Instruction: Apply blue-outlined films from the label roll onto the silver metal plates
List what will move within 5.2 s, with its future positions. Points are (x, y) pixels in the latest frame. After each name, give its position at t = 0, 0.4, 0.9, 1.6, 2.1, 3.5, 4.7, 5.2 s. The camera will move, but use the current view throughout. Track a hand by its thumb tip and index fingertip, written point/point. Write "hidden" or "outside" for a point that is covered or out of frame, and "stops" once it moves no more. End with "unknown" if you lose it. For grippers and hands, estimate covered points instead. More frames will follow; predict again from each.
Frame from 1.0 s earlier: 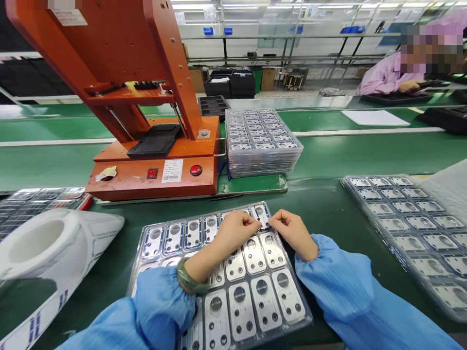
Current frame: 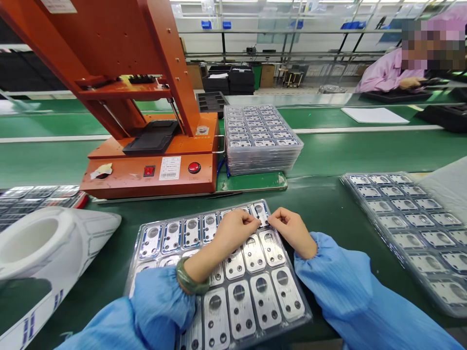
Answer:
left hand: (258, 221)/(256, 230) (258, 221)/(256, 230) (257, 222)/(256, 231) (258, 223)/(258, 229) (257, 224)/(258, 228) (257, 224)/(257, 228) (263, 231)/(261, 233) (261, 230)/(260, 230)

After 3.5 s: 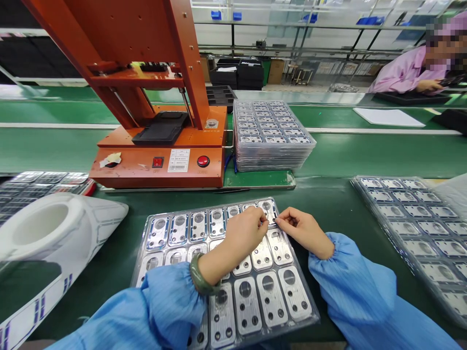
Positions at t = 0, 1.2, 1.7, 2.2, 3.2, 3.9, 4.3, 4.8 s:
silver metal plate with holes: (269, 211) (269, 211) (269, 211) (280, 204) (276, 211) (272, 216) (269, 218) (266, 224)
left hand: (264, 222)/(264, 226) (270, 229)/(268, 231) (269, 228)/(267, 227) (269, 225)/(270, 216) (276, 218)/(274, 220) (276, 216)/(273, 217) (273, 215)/(268, 218) (264, 214)/(265, 221)

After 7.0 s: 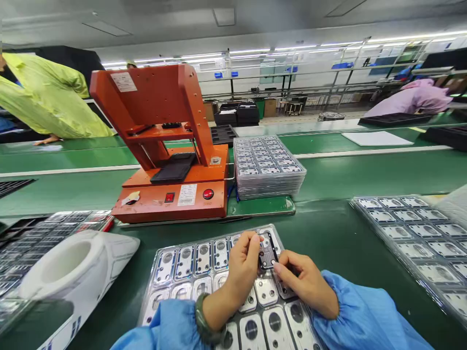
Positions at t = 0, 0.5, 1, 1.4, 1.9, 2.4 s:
silver metal plate with holes: (266, 252) (273, 273) (275, 280) (275, 279) (269, 264) (267, 250)
left hand: (258, 235)/(261, 245) (269, 250)/(269, 265) (273, 256)/(270, 271) (273, 255)/(270, 269) (263, 243)/(264, 256) (259, 234)/(262, 245)
right hand: (274, 263)/(282, 279) (279, 256)/(282, 269) (279, 255)/(282, 269) (279, 253)/(283, 268) (277, 259)/(281, 271) (275, 267)/(280, 274)

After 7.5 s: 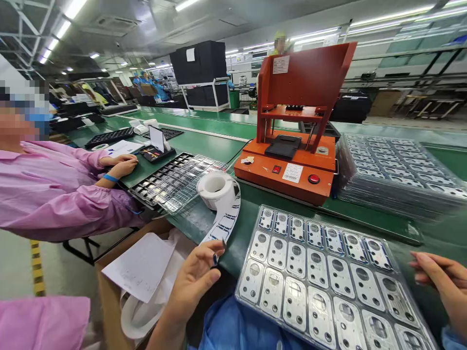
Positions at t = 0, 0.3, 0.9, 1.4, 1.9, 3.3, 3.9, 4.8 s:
blue-outlined film: (219, 253) (253, 248) (260, 250) (266, 243) (260, 245) stops
left hand: (217, 269)/(212, 261) (246, 253)/(243, 242) (251, 257)/(252, 243) (238, 237)/(241, 235) (252, 244)/(249, 252) (253, 244)/(249, 250) (253, 244)/(249, 250) (253, 247)/(253, 250)
right hand: (415, 251)/(415, 260) (316, 265)/(310, 262) (269, 255)/(271, 264) (272, 245)/(276, 255) (264, 247)/(268, 254) (264, 251)/(265, 256) stops

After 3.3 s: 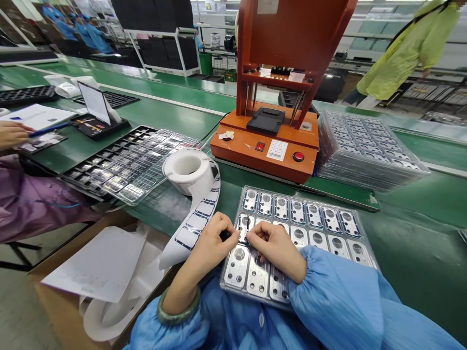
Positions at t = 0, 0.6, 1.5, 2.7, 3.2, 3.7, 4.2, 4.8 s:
silver metal plate with holes: (245, 227) (245, 227) (245, 227) (245, 227) (245, 227) (256, 215) (255, 223) (250, 228)
left hand: (236, 231)/(232, 239) (237, 231)/(233, 238) (237, 234)/(236, 238) (237, 234)/(236, 238) (235, 232)/(238, 235) (236, 243)/(248, 228) (239, 233)/(243, 221) (242, 235)/(242, 227)
right hand: (248, 237)/(250, 242) (248, 237)/(249, 241) (250, 237)/(249, 240) (249, 239)/(252, 239) (251, 235)/(253, 234) (264, 232)/(266, 232) (265, 238)/(265, 238) (260, 241)/(259, 241)

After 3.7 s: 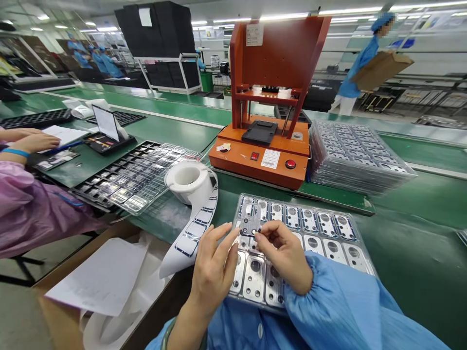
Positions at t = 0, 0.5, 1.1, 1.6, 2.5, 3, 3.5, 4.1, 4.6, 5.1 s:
silver metal plate with holes: (250, 220) (248, 227) (244, 232) (238, 241) (235, 255) (236, 257) (236, 252) (240, 261) (252, 272) (255, 275)
left hand: (232, 247)/(241, 232) (234, 237)/(238, 226) (236, 239)/(237, 233) (232, 241)/(234, 234) (223, 245)/(227, 239) (221, 245)/(225, 242) (222, 242)/(225, 241) (227, 244)/(231, 249) (243, 249)/(245, 259) (246, 253)/(250, 258)
right hand: (257, 236)/(259, 236) (258, 241)/(258, 241) (254, 244)/(253, 245) (250, 251)/(251, 253) (246, 266)/(247, 269) (247, 259)/(247, 267) (260, 259)/(247, 251) (245, 256)/(252, 269) (249, 244)/(257, 259) (249, 248)/(256, 261)

